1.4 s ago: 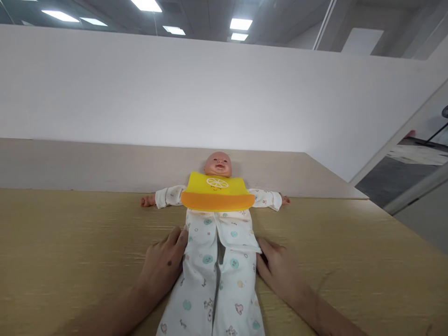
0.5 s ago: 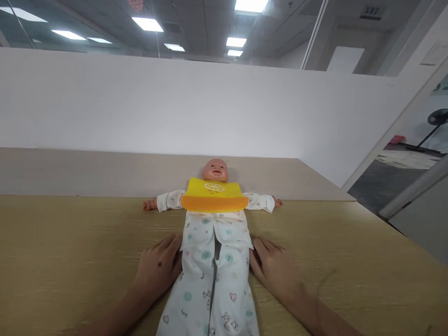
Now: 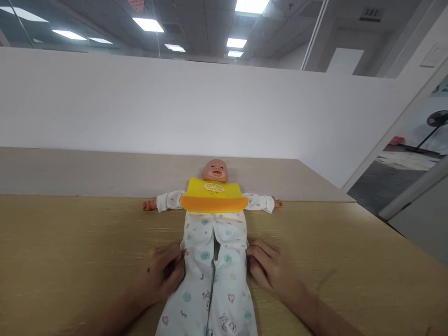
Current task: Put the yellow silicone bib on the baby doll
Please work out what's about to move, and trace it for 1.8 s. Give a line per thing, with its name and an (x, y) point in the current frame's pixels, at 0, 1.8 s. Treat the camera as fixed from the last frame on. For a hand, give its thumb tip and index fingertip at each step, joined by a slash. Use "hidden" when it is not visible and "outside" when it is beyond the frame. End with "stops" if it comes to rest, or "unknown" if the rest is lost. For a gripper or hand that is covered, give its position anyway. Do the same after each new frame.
yellow silicone bib with orange pocket: (215, 195) (216, 204)
left hand: (181, 258)/(173, 274) (201, 171)/(204, 175)
right hand: (255, 259)/(245, 260) (235, 173)/(231, 173)

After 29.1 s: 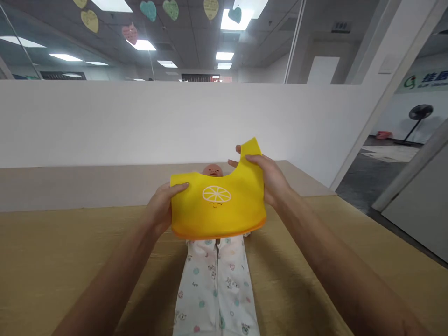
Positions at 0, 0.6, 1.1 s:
left hand: (191, 185)/(195, 181) (199, 178)/(202, 177) (201, 180)/(203, 180)
right hand: (246, 157)/(239, 147) (229, 163)/(225, 158) (225, 176)/(223, 175)

